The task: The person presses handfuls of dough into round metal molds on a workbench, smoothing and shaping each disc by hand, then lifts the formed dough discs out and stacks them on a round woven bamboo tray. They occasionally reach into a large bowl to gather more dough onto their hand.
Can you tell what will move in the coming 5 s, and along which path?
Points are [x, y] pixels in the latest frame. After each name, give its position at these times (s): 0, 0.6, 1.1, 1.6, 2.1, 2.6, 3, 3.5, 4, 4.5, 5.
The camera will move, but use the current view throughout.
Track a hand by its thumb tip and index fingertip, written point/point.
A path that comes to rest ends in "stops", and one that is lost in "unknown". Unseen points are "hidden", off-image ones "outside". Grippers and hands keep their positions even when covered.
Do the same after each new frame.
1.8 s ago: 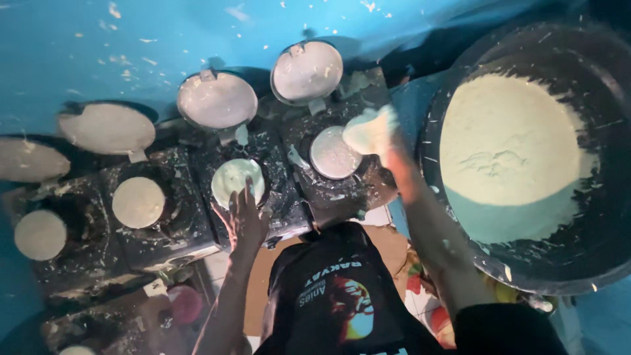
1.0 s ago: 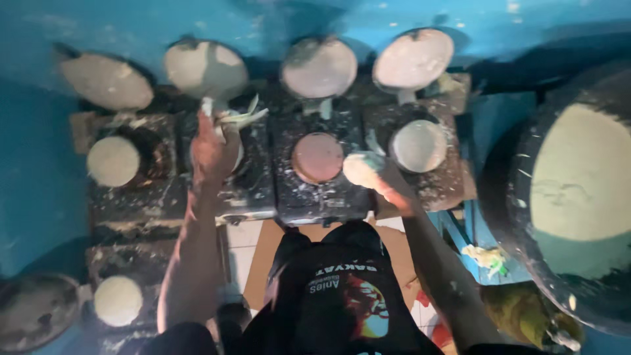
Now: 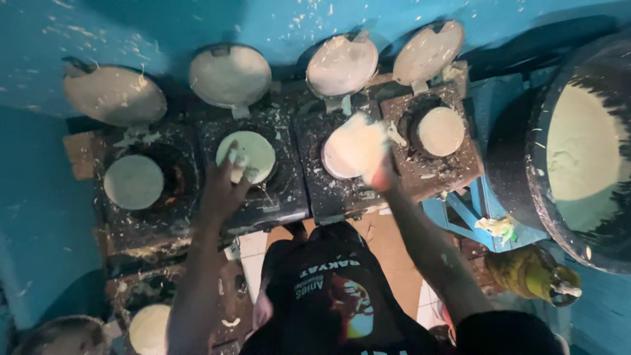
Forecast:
lump of sticky dough: [359, 146] [392, 125] [398, 153] [357, 138] [241, 143] [261, 140] [272, 131] [303, 102] [299, 124] [284, 168] [307, 163]
stack of thin dough discs: [246, 157] [247, 155] [241, 153] [189, 170] [137, 340] [148, 332] [135, 338] [121, 335] stops
left hand: [251, 175]/[234, 145] [271, 163]/[238, 142] [269, 161]/[227, 142] [176, 188]/[142, 184] [155, 339]/[117, 340] [193, 342]/[160, 334] [179, 334]/[141, 333] [168, 197]/[123, 185] [134, 185]/[106, 177] [118, 187]/[96, 190] [82, 218]/[91, 212]
right hand: [348, 159]/[355, 139] [382, 129]/[388, 113] [422, 126]/[391, 134] [341, 132]/[330, 136] [237, 163]/[234, 154] [260, 163]/[261, 142] [262, 155]/[260, 134] [303, 118]/[301, 99] [312, 100]/[292, 110] [291, 152]/[273, 164] [308, 143]/[290, 150]

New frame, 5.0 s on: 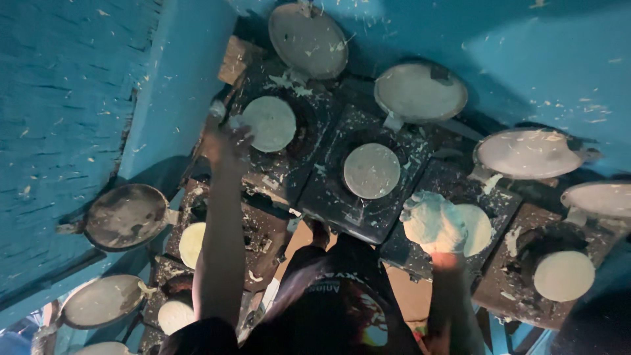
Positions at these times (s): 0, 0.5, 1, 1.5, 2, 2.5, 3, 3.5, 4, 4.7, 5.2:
lump of sticky dough: [432, 221] [418, 236] outside outside outside outside outside outside outside outside [439, 301]
left hand: [215, 121]/[221, 116] [227, 107]/[222, 100] [338, 153]/[334, 141] [469, 267]/[478, 255] [470, 331]/[460, 326] [481, 324]/[473, 324] [430, 324]/[422, 308] [403, 327]/[392, 314] [406, 312]/[398, 300] [347, 289]/[348, 282] [262, 147]/[262, 124]
right hand: [448, 205]/[424, 196] [433, 229]/[417, 214] outside/[481, 353] outside/[486, 347] outside outside outside outside/[500, 347] outside outside [453, 277]/[440, 258]

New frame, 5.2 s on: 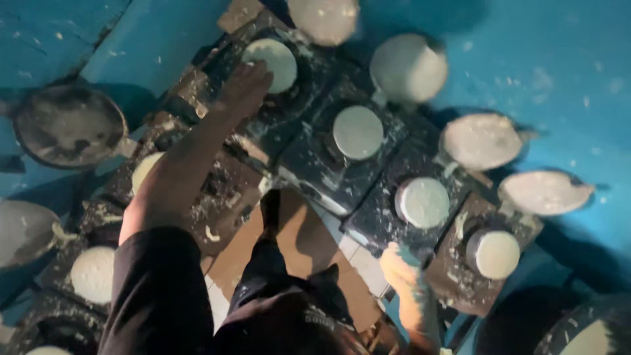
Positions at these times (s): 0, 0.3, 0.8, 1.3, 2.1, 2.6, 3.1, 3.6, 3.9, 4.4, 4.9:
lump of sticky dough: [402, 268] [353, 168] [351, 106] [278, 74] [280, 74] [304, 33] [331, 45] [254, 125] [169, 163] [174, 178] [169, 189]
stack of thin dough discs: [146, 172] [146, 172] [146, 172] [172, 187] [165, 180] [167, 181] [165, 182] [66, 204] [89, 271] [102, 267] [104, 264]
thin dough disc: [270, 65] [286, 65] [224, 53] hidden hidden hidden hidden hidden hidden hidden hidden
left hand: [263, 92]/[268, 70] [278, 77]/[269, 69] [206, 81]/[197, 63] [195, 211]/[182, 200] [191, 203]/[161, 172] [194, 215]/[176, 194] [178, 217]/[166, 188] [64, 229]/[14, 216] [106, 290]/[71, 271] [143, 289]/[111, 269] [129, 283]/[93, 255]
right hand: [418, 244]/[406, 230] [355, 178]/[356, 167] [336, 101]/[341, 96] [274, 91]/[269, 74] [269, 83]/[272, 64] [299, 34]/[314, 19] [342, 9]/[325, 17] [247, 106]/[236, 111] [170, 183]/[155, 169] [179, 199]/[164, 186] [161, 212]/[145, 197]

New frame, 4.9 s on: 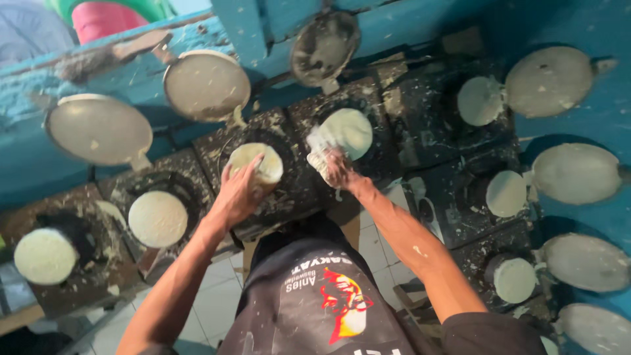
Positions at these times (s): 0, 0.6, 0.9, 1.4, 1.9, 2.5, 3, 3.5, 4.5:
lump of sticky dough: [337, 141] [353, 136] [374, 178] [324, 179] [264, 167] [275, 154] [263, 153] [291, 146] [279, 260]
stack of thin dough discs: [255, 166] [247, 170] [248, 170] [204, 137] [169, 212] [162, 214] [160, 209] [161, 211] [52, 242]
left hand: [263, 194]/[259, 155] [248, 216]/[250, 180] [253, 208]/[258, 178] [192, 165]/[166, 126] [167, 240]/[149, 211] [171, 256]/[155, 225] [176, 231]/[145, 195] [192, 241]/[165, 211] [81, 274]/[45, 247]
right hand: [317, 154]/[315, 135] [348, 135]/[353, 118] [400, 161]/[380, 153] [312, 181]/[306, 172] [252, 183]/[252, 163] [254, 162]/[259, 137] [245, 159]/[255, 138] [309, 111]/[289, 115] [295, 237]/[270, 234]

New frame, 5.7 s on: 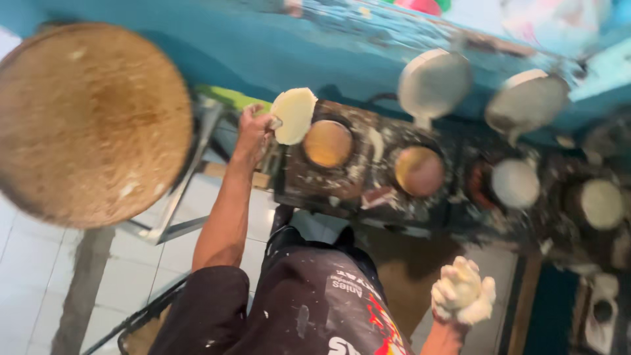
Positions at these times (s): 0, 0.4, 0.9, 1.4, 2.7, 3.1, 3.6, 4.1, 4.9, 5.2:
lump of sticky dough: [462, 291] [414, 254] [415, 247] [332, 169] [424, 169] [418, 169] [449, 166] [367, 154] [339, 144] [332, 146]
stack of thin dough discs: [293, 115] [104, 90] [144, 132] stops
left hand: [272, 119]/[262, 102] [69, 99]/[77, 94] [192, 167]/[181, 162] [227, 174]/[211, 159] [331, 207]/[330, 195] [372, 196]/[372, 186] [374, 185]/[378, 176] [276, 178]/[287, 166] [281, 167]/[298, 161] [281, 165]/[296, 160]
right hand: [493, 280]/[472, 265] [442, 241]/[423, 238] [435, 231]/[418, 220] [354, 163]/[334, 145] [410, 167]/[421, 160] [409, 166]/[419, 156] [447, 160]/[446, 148] [366, 149]/[353, 143] [331, 150]/[335, 135] [327, 142]/[331, 130]

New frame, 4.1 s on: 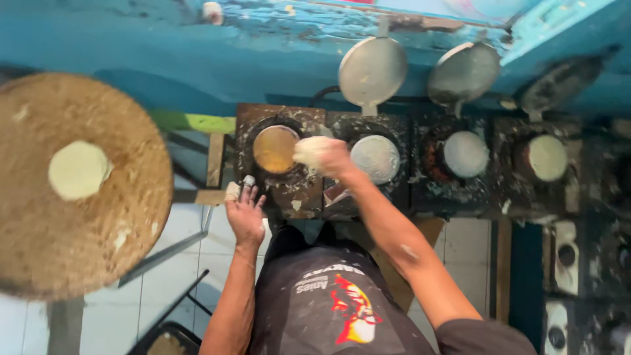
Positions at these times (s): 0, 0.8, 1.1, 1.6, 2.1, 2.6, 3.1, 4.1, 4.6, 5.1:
lump of sticky dough: [314, 152] [288, 146] [282, 150] [385, 115] [410, 158] [403, 139] [404, 149] [407, 133] [381, 115] [492, 256]
left hand: [230, 193]/[240, 178] [234, 181]/[251, 171] [233, 178]/[250, 170] [232, 180]/[250, 173] [235, 189]/[250, 180] [247, 250]/[259, 241] [258, 249]/[266, 244] [304, 293]/[307, 280] [309, 316]/[309, 299] [344, 269]/[343, 253]
right hand: [313, 147]/[299, 144] [280, 154]/[283, 138] [275, 146]/[278, 133] [378, 111]/[384, 109] [444, 144]/[428, 138] [406, 126]/[397, 131] [414, 130]/[399, 139] [419, 117]/[393, 127] [381, 103]/[364, 110] [522, 253]/[487, 234]

